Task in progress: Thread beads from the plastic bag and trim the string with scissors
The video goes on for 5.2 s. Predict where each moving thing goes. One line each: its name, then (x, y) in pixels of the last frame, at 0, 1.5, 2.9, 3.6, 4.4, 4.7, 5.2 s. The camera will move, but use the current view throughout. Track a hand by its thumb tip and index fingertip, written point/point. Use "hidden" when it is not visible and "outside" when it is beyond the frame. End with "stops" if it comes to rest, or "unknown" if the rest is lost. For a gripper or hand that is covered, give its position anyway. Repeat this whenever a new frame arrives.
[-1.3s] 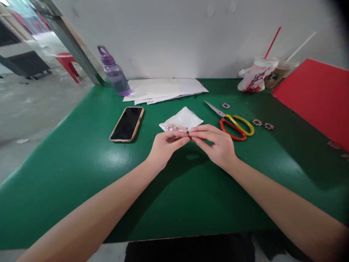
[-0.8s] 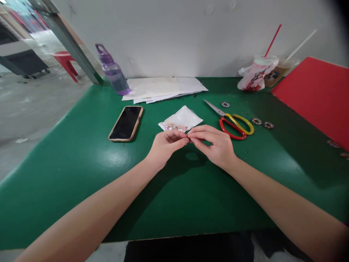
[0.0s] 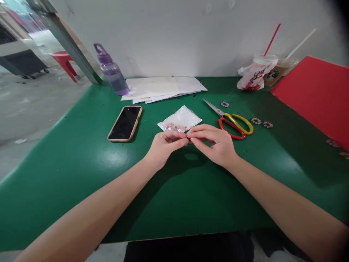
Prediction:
small string of beads: (188, 138) (186, 142) (186, 144) (185, 144) (185, 147) stops

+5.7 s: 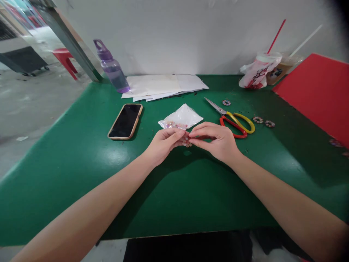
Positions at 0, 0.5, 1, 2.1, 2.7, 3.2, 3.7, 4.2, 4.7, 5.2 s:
left hand: (184, 131)/(189, 135) (189, 140)/(192, 136) (187, 139)/(190, 137) (187, 141)/(192, 138) (188, 142)/(193, 140) (189, 142)/(193, 141) (190, 141)/(194, 140) (191, 142)/(194, 141) (190, 141)/(191, 138) (188, 140)/(191, 137)

